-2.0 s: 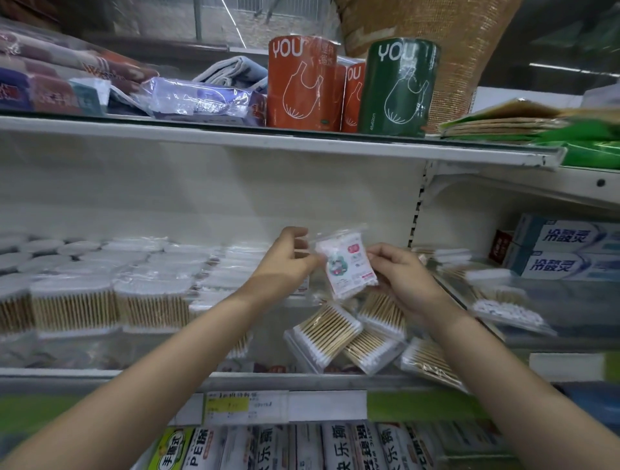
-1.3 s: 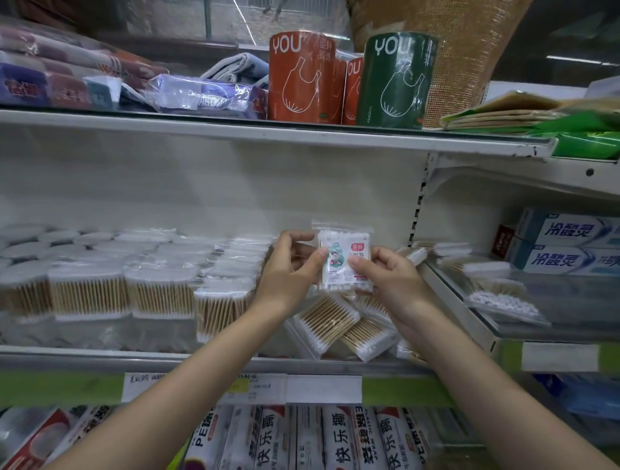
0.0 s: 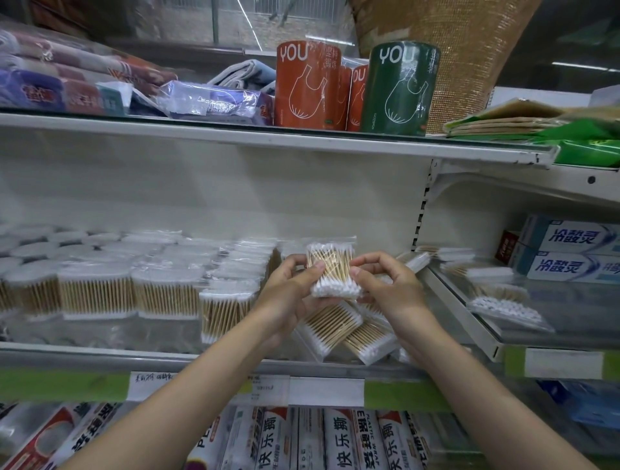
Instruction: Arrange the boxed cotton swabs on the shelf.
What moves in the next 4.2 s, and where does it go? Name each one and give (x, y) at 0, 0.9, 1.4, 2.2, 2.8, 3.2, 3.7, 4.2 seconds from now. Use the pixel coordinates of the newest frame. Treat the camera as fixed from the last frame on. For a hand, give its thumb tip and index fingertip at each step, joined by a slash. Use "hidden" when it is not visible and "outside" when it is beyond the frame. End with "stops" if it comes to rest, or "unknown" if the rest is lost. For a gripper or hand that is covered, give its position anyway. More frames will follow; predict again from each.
clear pack of cotton swabs: (332, 268) (301, 256) (293, 271) (301, 267) stops
clear pack of cotton swabs: hidden (336, 296) (336, 296) (343, 280) (345, 263) (347, 271) (348, 273) (341, 276)
left hand: (325, 264)/(327, 261) (283, 224)/(298, 222) (276, 246)/(291, 247) (303, 236)/(320, 223) (330, 267)/(323, 263) (330, 284)/(331, 275) (329, 283)/(322, 282) (325, 273)/(336, 279)
right hand: (351, 268)/(348, 265) (312, 251)/(318, 239) (312, 267)/(319, 251) (351, 259)/(349, 267) (364, 267)/(355, 271) (367, 279)/(358, 282) (366, 278)/(358, 281) (351, 287)/(345, 274)

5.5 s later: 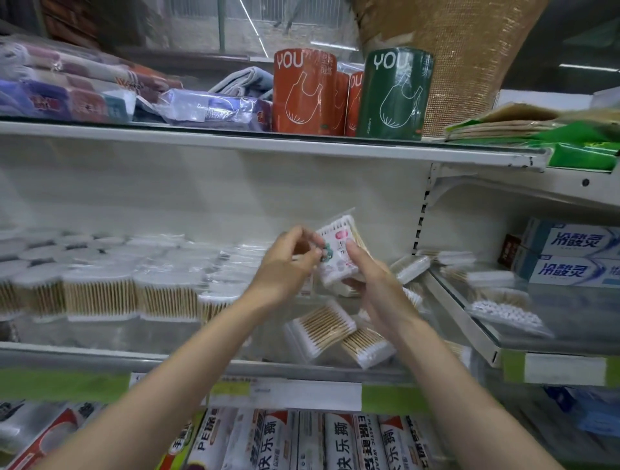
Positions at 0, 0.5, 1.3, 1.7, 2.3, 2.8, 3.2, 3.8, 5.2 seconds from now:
clear pack of cotton swabs: (340, 250) (290, 272) (286, 284) (288, 272) (288, 272) (288, 272) (288, 272) hidden hidden
clear pack of cotton swabs: (322, 328) (322, 328) (322, 328) (331, 325) (329, 286) (338, 269) (337, 287) (326, 284) (292, 288)
clear pack of cotton swabs: (407, 299) (407, 299) (407, 299) (407, 299) (407, 299) (407, 299) (407, 299) (407, 299) (384, 305)
left hand: (319, 248)/(321, 243) (287, 253)/(285, 250) (301, 253)/(310, 252) (327, 301)/(329, 291) (313, 268)/(317, 271) (331, 284)/(320, 279) (345, 288)/(328, 273) (315, 266)/(328, 277) (378, 302)/(363, 287)
right hand: (342, 244)/(322, 258) (307, 274)/(311, 267) (330, 275)/(335, 261) (344, 275)/(343, 271) (340, 283)/(340, 275) (353, 279)/(348, 271) (360, 275)/(346, 281) (340, 284)/(341, 275) (387, 268)/(384, 260)

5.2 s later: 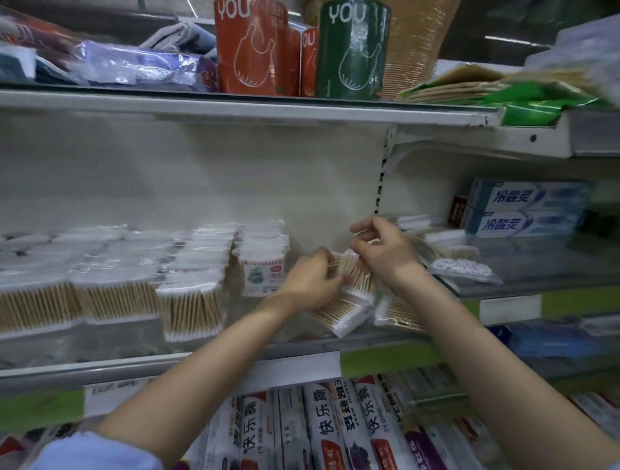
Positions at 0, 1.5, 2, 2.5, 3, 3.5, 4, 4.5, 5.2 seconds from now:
clear pack of cotton swabs: (354, 274) (327, 256) (333, 272) (318, 269) (309, 273) (269, 265) (248, 300) (279, 274) (279, 274)
clear pack of cotton swabs: (341, 312) (341, 312) (341, 312) (341, 312) (341, 312) (341, 312) (341, 312) (339, 311) (313, 270)
left hand: (348, 272)/(332, 259) (302, 270)/(301, 269) (289, 272)/(287, 271) (282, 263)/(294, 263) (284, 266)/(285, 261) (277, 230)/(261, 214) (251, 263)/(253, 243) (324, 293)/(307, 287) (290, 271)/(280, 250)
right hand: (354, 238)/(351, 230) (320, 257)/(315, 256) (322, 260)/(313, 259) (317, 265)/(320, 259) (320, 268)/(319, 255) (298, 245)/(299, 242) (274, 280)/(285, 272) (339, 250)/(334, 248) (322, 266)/(330, 258)

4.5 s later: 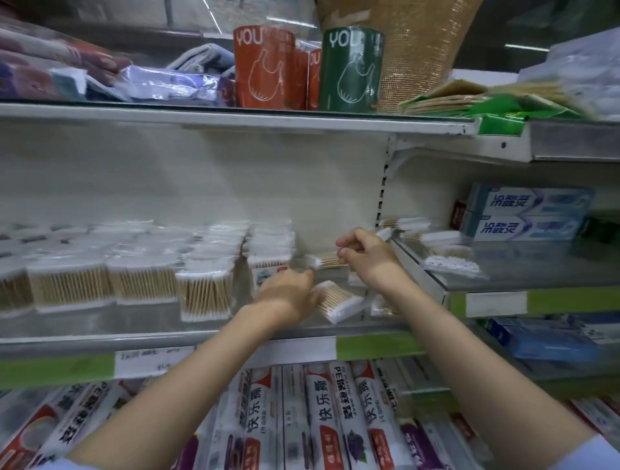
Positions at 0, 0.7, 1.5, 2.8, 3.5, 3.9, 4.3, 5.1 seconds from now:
clear pack of cotton swabs: (336, 300) (311, 261) (319, 259) (316, 260) (284, 252) (269, 282) (278, 283) (267, 282)
clear pack of cotton swabs: (383, 306) (383, 306) (383, 306) (383, 306) (383, 306) (383, 306) (383, 306) (384, 284)
left hand: (324, 285)/(309, 281) (293, 263)/(284, 244) (313, 271)/(301, 267) (295, 267)/(299, 255) (264, 239)/(259, 214) (256, 263)/(244, 244) (276, 262)/(274, 236) (376, 278)/(376, 279)
right hand: (339, 247)/(335, 245) (323, 259)/(330, 253) (318, 262)/(321, 259) (323, 264)/(328, 254) (295, 254)/(302, 248) (277, 280)/(285, 276) (302, 266)/(309, 257) (378, 240)/(372, 239)

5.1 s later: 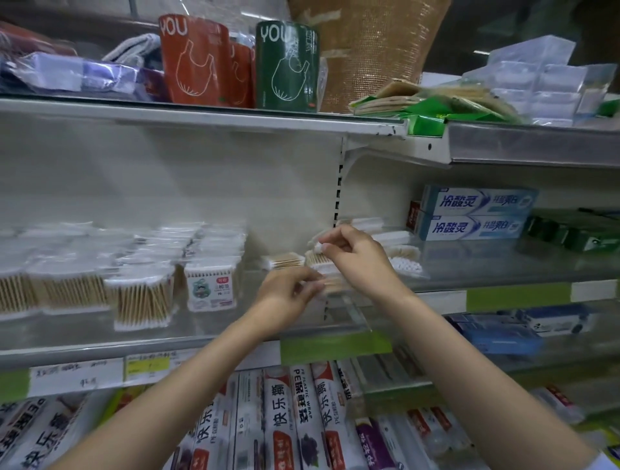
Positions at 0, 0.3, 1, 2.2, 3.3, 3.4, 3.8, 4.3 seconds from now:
clear pack of cotton swabs: (327, 286) (295, 269) (288, 265) (289, 265) (216, 278) (209, 290) (210, 293) (204, 291)
clear pack of cotton swabs: (283, 261) (283, 261) (283, 261) (283, 261) (283, 261) (283, 261) (254, 261) (264, 237)
left hand: (324, 280)/(325, 280) (268, 268)/(281, 275) (265, 269)/(278, 275) (271, 269)/(270, 252) (221, 257)/(205, 238) (207, 273)/(194, 256) (234, 267)/(225, 225) (251, 251)/(238, 206)
right hand: (324, 241)/(319, 239) (303, 247)/(310, 224) (304, 263)/(298, 261) (299, 263)/(309, 253) (226, 277)/(235, 270) (219, 289)/(229, 281) (261, 260)/(260, 254) (274, 235)/(279, 242)

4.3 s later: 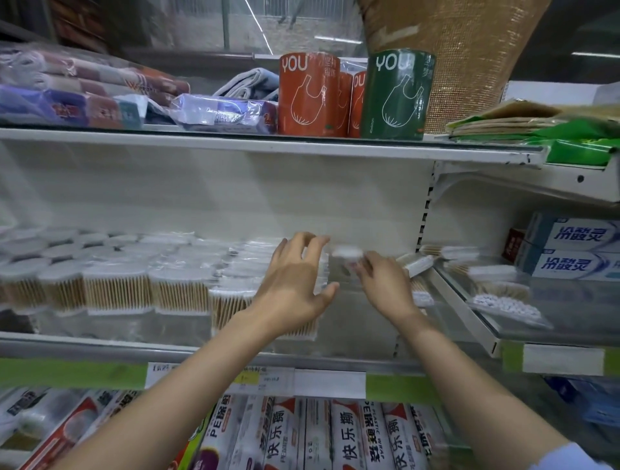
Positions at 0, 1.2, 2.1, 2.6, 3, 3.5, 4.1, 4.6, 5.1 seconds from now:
clear pack of cotton swabs: (349, 260) (396, 288) (410, 261) (361, 244) (351, 263) stops
clear pack of cotton swabs: (416, 265) (416, 265) hidden hidden hidden (403, 265) (392, 269) (399, 283) (400, 291)
left hand: (340, 276)/(330, 229) (386, 296)/(376, 295) (388, 259)/(390, 249) (356, 232)/(356, 220) (351, 252)/(353, 238) (368, 231)/(372, 216) (385, 256)/(390, 255) (387, 273)/(389, 276) (402, 285)/(390, 276)
right hand: (356, 258)/(360, 265) (415, 278)/(390, 278) (384, 257)/(381, 254) (382, 241)/(385, 229) (401, 253)/(388, 242) (412, 266)/(396, 260) (409, 234)/(399, 238) (405, 273)/(398, 284) (411, 274)/(398, 283)

